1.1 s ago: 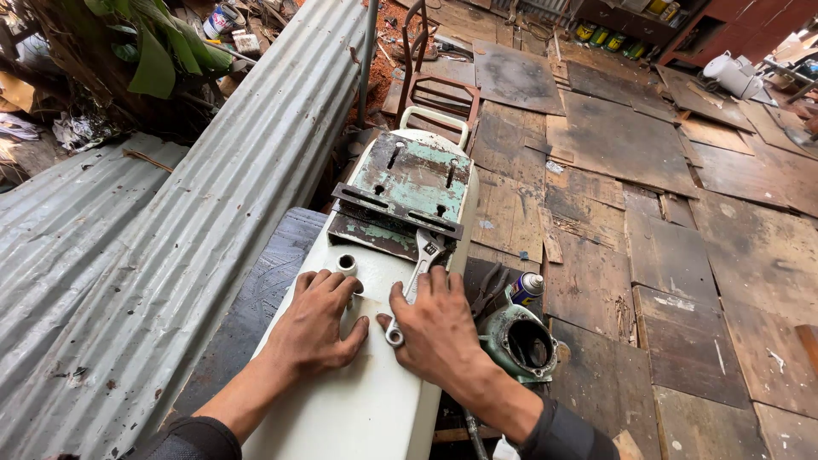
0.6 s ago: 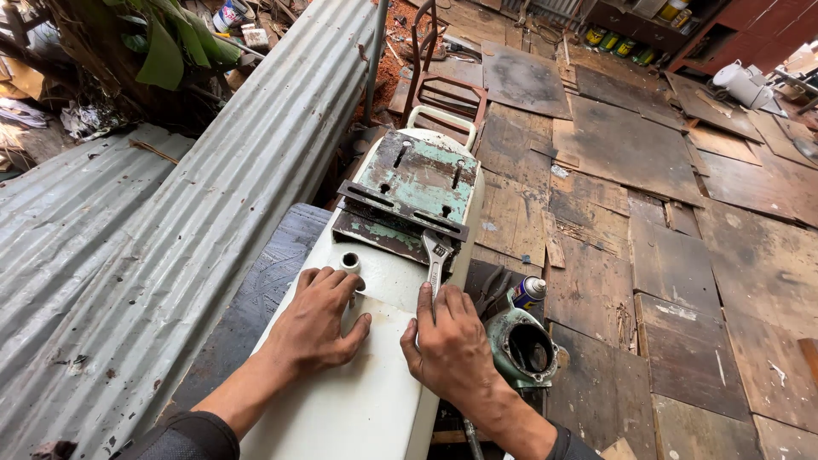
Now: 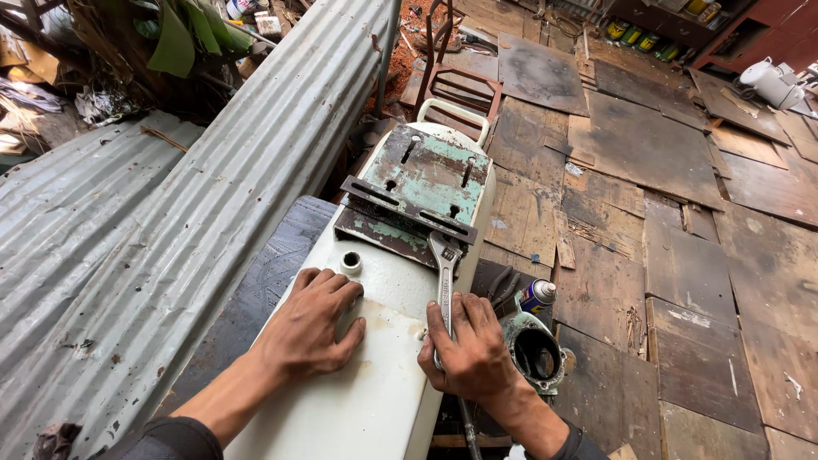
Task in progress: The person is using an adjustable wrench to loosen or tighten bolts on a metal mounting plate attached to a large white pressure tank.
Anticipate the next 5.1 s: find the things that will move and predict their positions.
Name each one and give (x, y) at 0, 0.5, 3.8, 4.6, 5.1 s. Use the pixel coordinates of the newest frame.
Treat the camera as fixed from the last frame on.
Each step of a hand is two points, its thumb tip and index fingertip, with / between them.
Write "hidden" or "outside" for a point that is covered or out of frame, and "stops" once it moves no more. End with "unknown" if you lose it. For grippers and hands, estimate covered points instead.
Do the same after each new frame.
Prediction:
silver adjustable wrench: (445, 284) (449, 288) (516, 437) (481, 299) (481, 297)
left hand: (358, 325)/(356, 293) (358, 323)/(359, 286) (378, 352)/(379, 314) (375, 339)/(376, 304) (375, 345)/(378, 304)
right hand: (432, 337)/(437, 301) (421, 345)/(432, 321) (520, 456)/(531, 431) (480, 315)/(495, 302) (480, 306)/(489, 305)

